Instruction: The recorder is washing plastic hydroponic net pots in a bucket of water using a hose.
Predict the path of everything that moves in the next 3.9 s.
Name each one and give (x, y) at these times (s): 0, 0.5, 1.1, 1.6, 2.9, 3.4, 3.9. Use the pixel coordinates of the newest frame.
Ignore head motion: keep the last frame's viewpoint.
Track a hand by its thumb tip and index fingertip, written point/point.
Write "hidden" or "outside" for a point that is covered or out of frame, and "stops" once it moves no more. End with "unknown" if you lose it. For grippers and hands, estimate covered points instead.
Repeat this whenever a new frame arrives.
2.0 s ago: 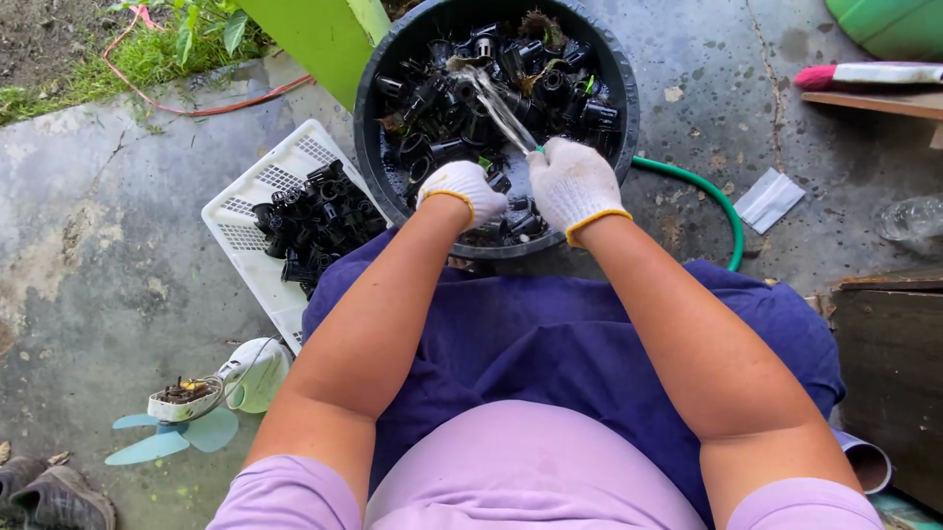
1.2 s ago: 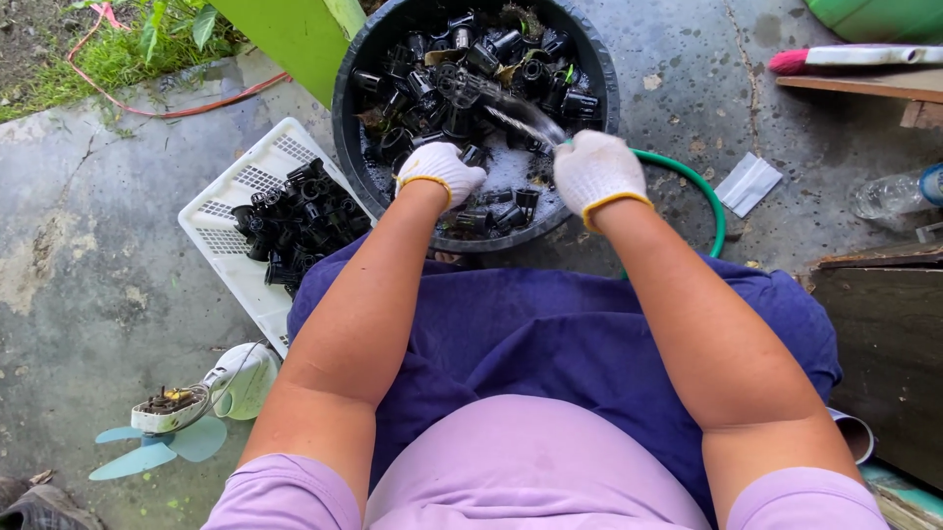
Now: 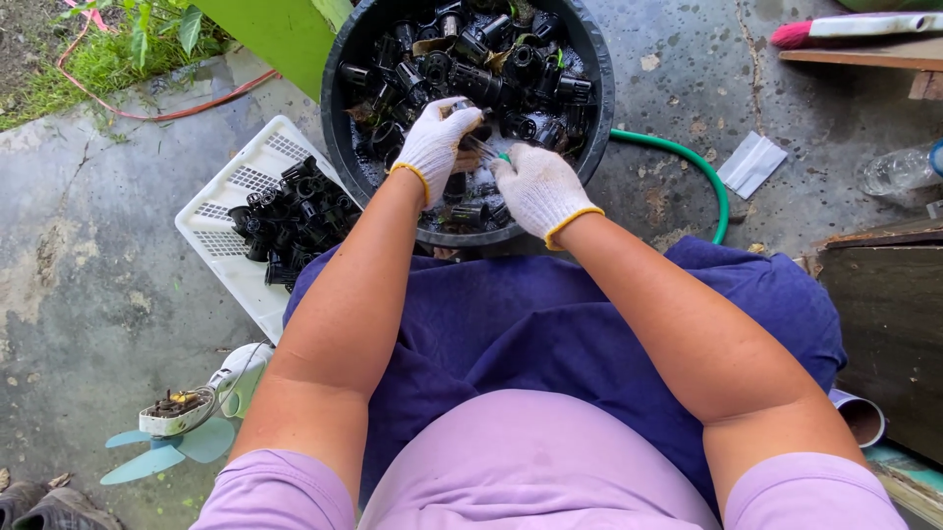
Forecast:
green garden hose: (504, 158) (526, 139) (527, 138) (530, 137) (538, 136) (531, 141) (521, 140)
black plastic net pot: (474, 124) (488, 125) (503, 136) (492, 124) (511, 139) (505, 137) (507, 122)
left hand: (475, 112)/(469, 101) (495, 115)/(485, 101) (496, 110)/(505, 110) (504, 136)/(495, 106) (478, 138)/(469, 106) (523, 137)/(516, 118) (500, 114)/(499, 101)
right hand: (496, 161)/(510, 169) (502, 137)/(505, 155) (507, 147)/(518, 146) (528, 170)/(530, 163) (520, 146)/(535, 146) (515, 145)/(528, 151) (518, 143)/(521, 133)

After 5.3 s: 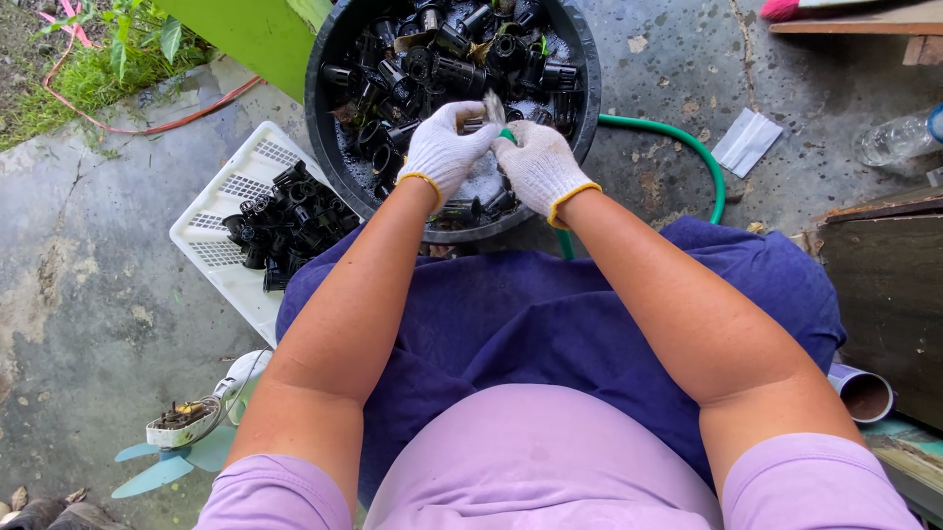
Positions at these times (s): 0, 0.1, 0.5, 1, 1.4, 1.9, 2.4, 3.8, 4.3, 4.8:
black plastic net pot: (477, 127) (475, 129) (479, 130) (481, 136) (483, 140) (484, 144) (489, 134) (492, 133) stops
left hand: (496, 128)/(484, 111) (495, 127)/(485, 115) (501, 117)/(493, 128) (494, 113)/(488, 140) (493, 116)/(486, 132) (475, 116)/(489, 131) (478, 104)/(491, 109) (481, 102)/(493, 111) (485, 107)/(482, 123) (496, 112)/(492, 133)

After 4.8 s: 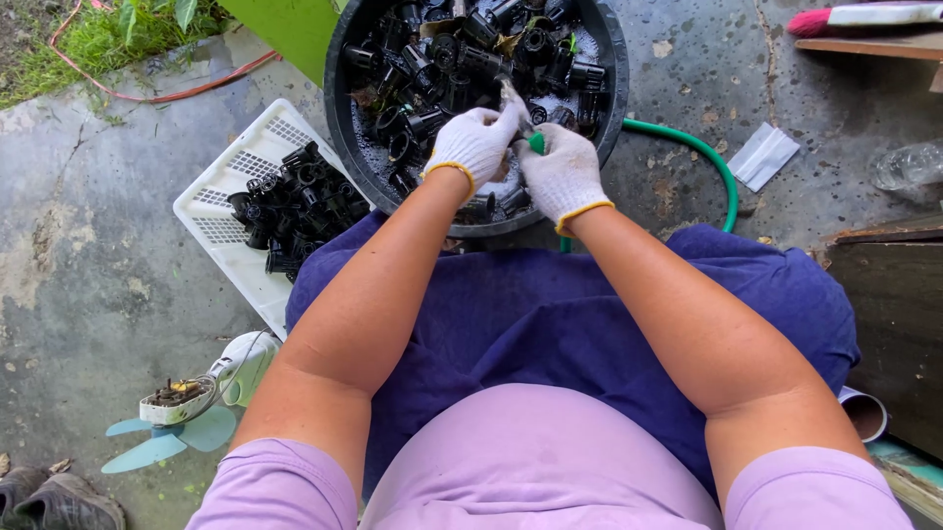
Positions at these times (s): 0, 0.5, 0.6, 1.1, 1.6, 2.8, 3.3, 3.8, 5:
green garden hose: (536, 143) (528, 148) (528, 148) (528, 146) (563, 121) (556, 123) (558, 126) (559, 127) (582, 107)
black plastic net pot: (513, 135) (513, 141) (510, 134) (508, 131) (524, 114) (514, 130) (520, 128) (519, 125) (534, 120)
left hand: (517, 107)/(510, 128) (515, 108)/(500, 125) (506, 104)/(505, 115) (494, 99)/(500, 117) (499, 106)/(511, 92) (505, 94)/(492, 115) (508, 102)/(502, 115) (501, 108)/(504, 110) (522, 90)/(530, 105)
right hand: (515, 143)/(526, 147) (519, 150)/(520, 145) (508, 148)/(517, 151) (512, 147)/(520, 142) (536, 122)/(536, 127) (529, 127)/(531, 135) (529, 131)/(530, 140) (531, 131)/(533, 137) (549, 113)/(551, 120)

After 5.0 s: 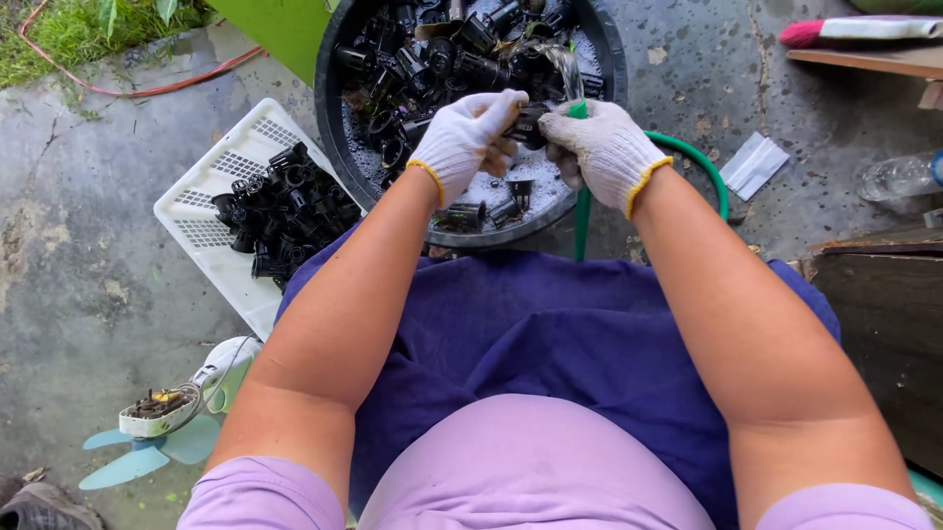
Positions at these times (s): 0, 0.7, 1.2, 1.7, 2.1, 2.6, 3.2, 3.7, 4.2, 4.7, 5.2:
green garden hose: (578, 110) (587, 111) (578, 115) (557, 126) (562, 124) (564, 125) (569, 120) (585, 111) (582, 114) (565, 122) (570, 117)
left hand: (517, 94)/(525, 108) (485, 121)/(494, 96) (493, 107)/(500, 97) (516, 116)/(517, 97) (523, 115)/(525, 110) (516, 135)/(513, 99) (513, 114)/(510, 103) (515, 137)/(515, 92) (503, 115)/(512, 106) (517, 130)/(516, 104) (522, 140)/(525, 98)
right hand: (544, 117)/(546, 123) (554, 114)/(558, 119) (546, 119)/(550, 115) (526, 125)/(529, 138) (530, 118)/(533, 128) (532, 115)/(535, 135) (535, 118)/(535, 129) (554, 107)/(554, 118) (548, 111)/(550, 122) (530, 122)/(533, 134) (539, 113)/(537, 126)

